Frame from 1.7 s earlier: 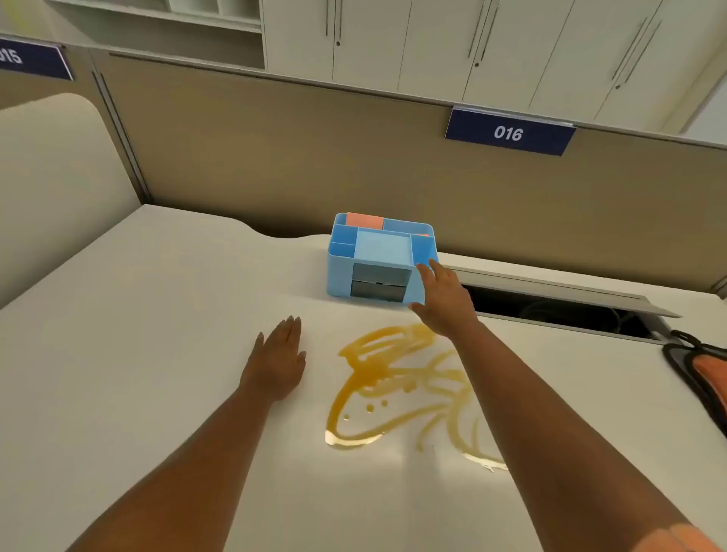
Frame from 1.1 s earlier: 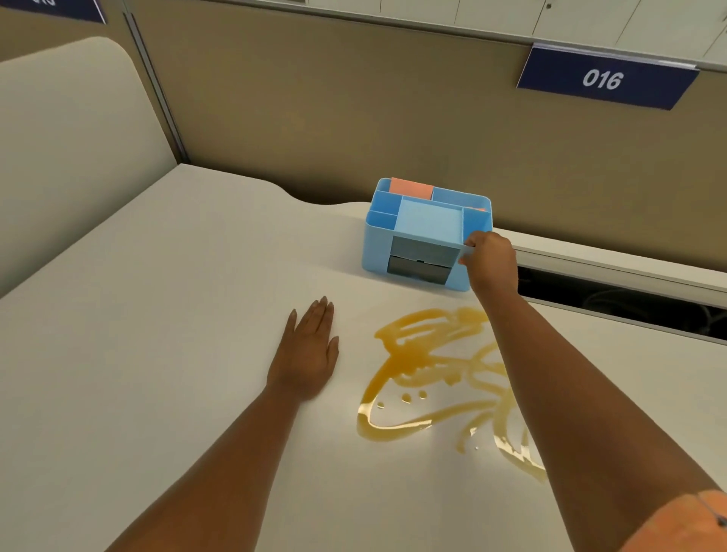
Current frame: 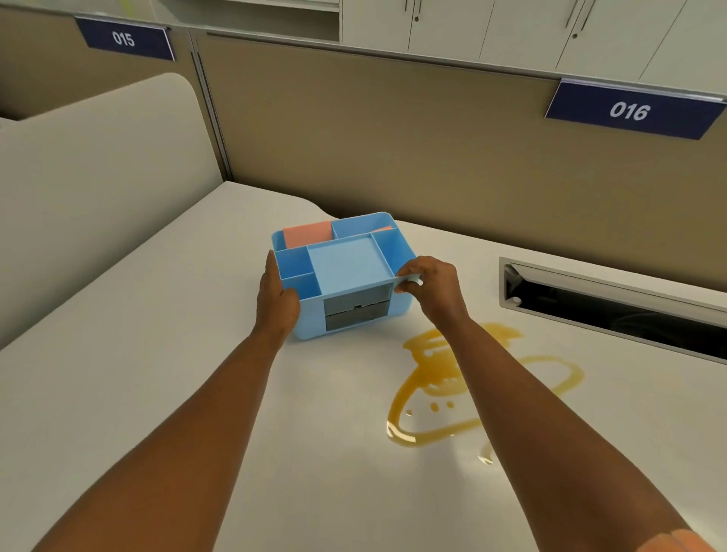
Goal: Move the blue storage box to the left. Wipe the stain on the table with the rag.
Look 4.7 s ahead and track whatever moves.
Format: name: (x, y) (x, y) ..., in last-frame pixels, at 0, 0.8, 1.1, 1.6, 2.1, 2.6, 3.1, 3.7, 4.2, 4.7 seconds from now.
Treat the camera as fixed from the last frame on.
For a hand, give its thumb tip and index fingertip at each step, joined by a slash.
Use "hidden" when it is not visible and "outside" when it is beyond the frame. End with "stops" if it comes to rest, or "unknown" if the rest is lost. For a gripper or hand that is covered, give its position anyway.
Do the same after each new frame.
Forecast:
blue storage box: (341, 277) (320, 286) (318, 285) (311, 279) stops
orange rag with black trim: outside outside outside outside outside outside outside outside (718, 512) outside
left hand: (300, 280)/(284, 249) (281, 313)/(252, 279) (284, 312)/(251, 280) (333, 306)/(315, 267) (544, 389)/(562, 372) (662, 443)/(645, 394) (676, 438)/(653, 400) (675, 435)/(655, 396) (671, 435)/(652, 395) (564, 397)/(543, 356)
right hand: (400, 285)/(398, 276) (409, 302)/(389, 258) (422, 306)/(399, 254) (505, 306)/(485, 272) (725, 390)/(694, 365) outside outside outside outside outside

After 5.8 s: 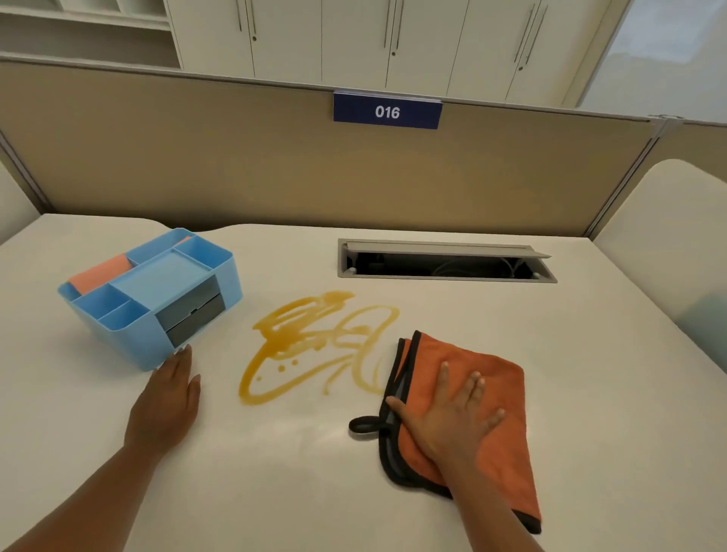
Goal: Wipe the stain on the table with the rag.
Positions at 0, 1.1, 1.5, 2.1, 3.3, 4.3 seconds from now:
orange rag with black trim: (463, 421) (381, 327) (319, 322) (297, 339) (300, 393) (290, 420)
left hand: (194, 377)/(183, 350) (199, 376)/(187, 347) (197, 376)/(189, 346) (196, 369)/(184, 342) (184, 369)/(163, 336) (158, 340)/(135, 312)
right hand: (392, 394)/(450, 359) (339, 302)/(353, 282) (271, 315)/(270, 293) (227, 352)/(223, 326) (225, 399)/(224, 367) (225, 462)/(206, 431)

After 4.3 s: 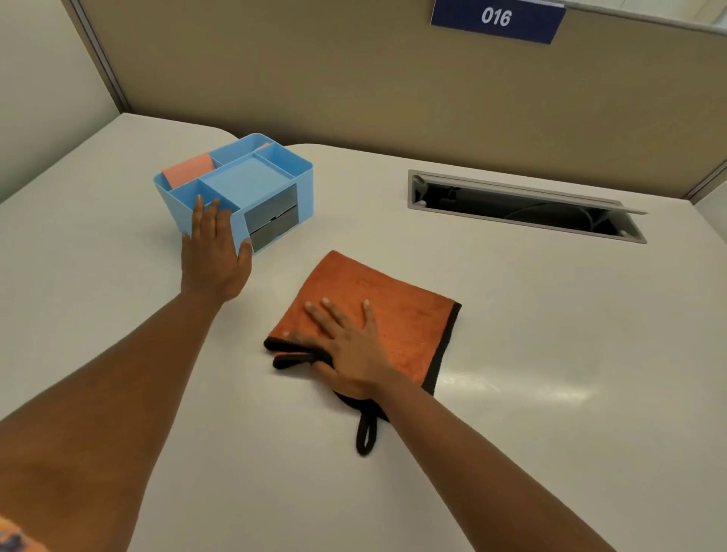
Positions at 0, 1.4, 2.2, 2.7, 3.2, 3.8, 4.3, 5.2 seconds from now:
orange rag with black trim: (366, 330) (456, 354) (462, 370) (603, 362) (407, 368) (555, 345) (555, 335) (371, 247)
left hand: (244, 239)/(223, 209) (280, 292)/(273, 266) (286, 299)/(275, 265) (296, 303)/(282, 265) (290, 299)/(275, 263) (292, 302)/(277, 267) (293, 300)/(274, 262) (293, 292)/(267, 254)
right hand: (307, 356)/(287, 328) (376, 325)/(398, 291) (405, 395)/(392, 344) (527, 313)/(539, 294) (345, 396)/(333, 357) (489, 330)/(483, 301) (485, 296)/(527, 281) (300, 243)/(315, 212)

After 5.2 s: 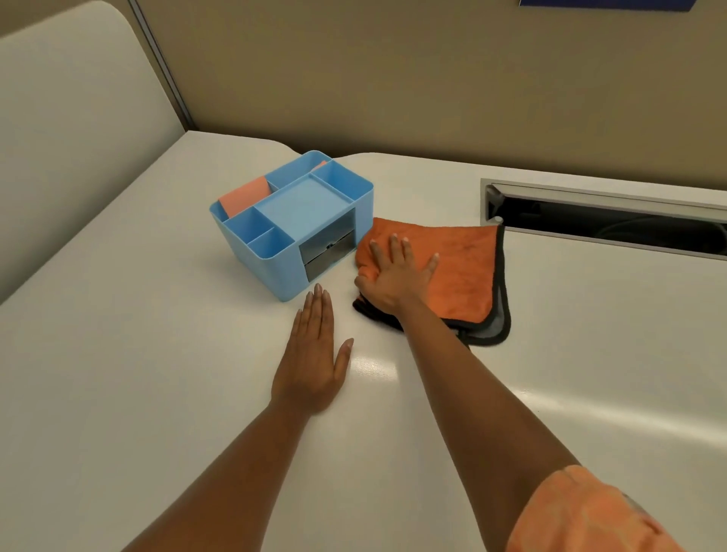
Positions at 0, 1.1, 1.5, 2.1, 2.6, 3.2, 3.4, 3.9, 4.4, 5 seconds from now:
orange rag with black trim: (437, 277) (418, 300) (430, 314) (633, 369) (454, 386) (678, 417) (640, 411) (598, 346) (547, 440) (507, 373)
left hand: (350, 338)/(323, 291) (332, 337)/(306, 288) (321, 335)/(302, 288) (330, 342)/(314, 291) (328, 344)/(317, 293) (328, 350)/(319, 299) (333, 349)/(324, 297) stops
right hand: (357, 272)/(374, 235) (345, 313)/(338, 288) (385, 351)/(361, 329) (551, 327)/(552, 304) (411, 455)/(383, 399) (628, 420)/(610, 374) (578, 405)/(559, 366) (714, 332)/(647, 317) (589, 429)/(562, 434) (445, 351)/(476, 316)

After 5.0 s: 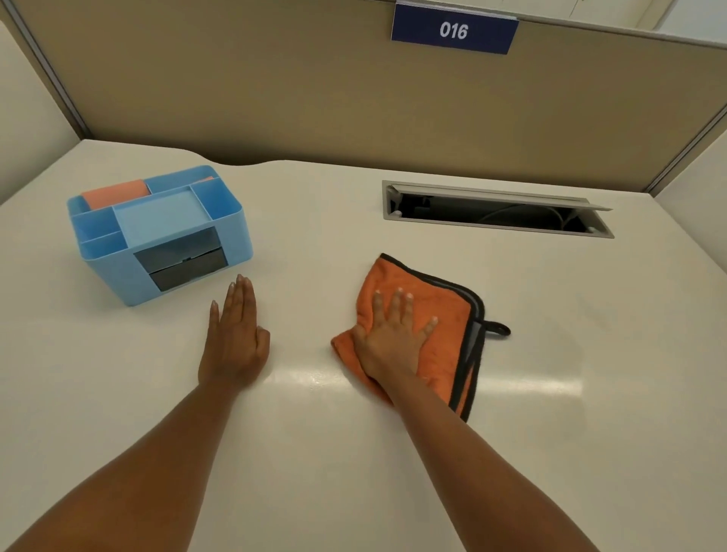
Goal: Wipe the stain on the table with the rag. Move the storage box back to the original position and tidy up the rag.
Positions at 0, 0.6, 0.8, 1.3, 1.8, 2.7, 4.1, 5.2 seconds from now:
blue storage box: (159, 233) (159, 233) (159, 233) (159, 233) (159, 233) (177, 215) (335, 173) (336, 176)
orange rag with black trim: (412, 336) (453, 345) (481, 328) (404, 337) (405, 330) (405, 330) (405, 330) (399, 341)
left hand: (257, 328)/(245, 281) (250, 327)/(236, 280) (253, 327)/(241, 281) (254, 328)/(245, 283) (215, 258)/(191, 219) (183, 259)/(169, 234) (327, 197)/(327, 176) (319, 247)/(312, 234)
right hand: (357, 319)/(380, 288) (409, 360)/(401, 314) (445, 318)/(437, 288) (331, 357)/(351, 299) (301, 260)/(299, 248) (243, 223)/(239, 215) (389, 183)/(380, 180) (393, 295)/(428, 253)

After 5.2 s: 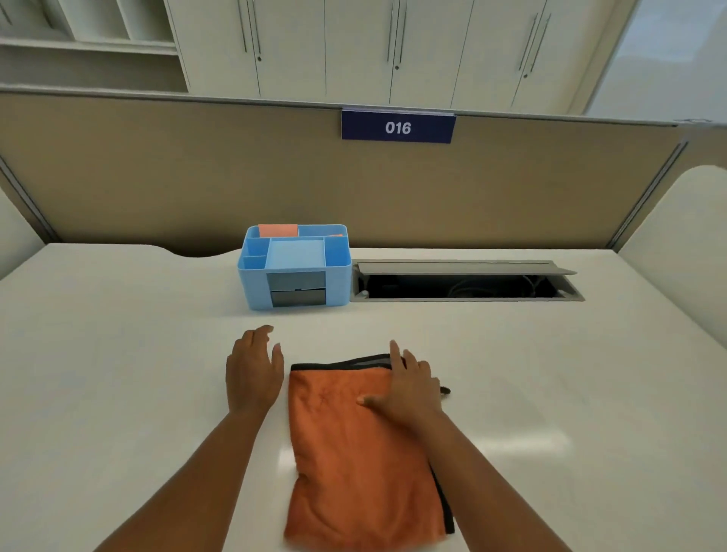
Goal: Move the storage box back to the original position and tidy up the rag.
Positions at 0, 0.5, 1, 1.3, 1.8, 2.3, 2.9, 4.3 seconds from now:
orange rag with black trim: (366, 450) (369, 448) (354, 459) (353, 453) (324, 425) (396, 371) (550, 347) (656, 329)
left hand: (276, 347)/(269, 332) (256, 387)/(259, 380) (317, 466)/(298, 472) (329, 431)/(324, 394) (329, 384)/(350, 348) (339, 321)/(339, 311) (499, 346)/(481, 343) (535, 334)/(515, 308)
right hand: (357, 394)/(393, 341) (301, 457)/(345, 400) (337, 413)/(332, 428) (333, 389)/(336, 344) (358, 392)/(379, 358) (413, 344)/(425, 329) (575, 318)/(577, 313) (594, 322)/(606, 305)

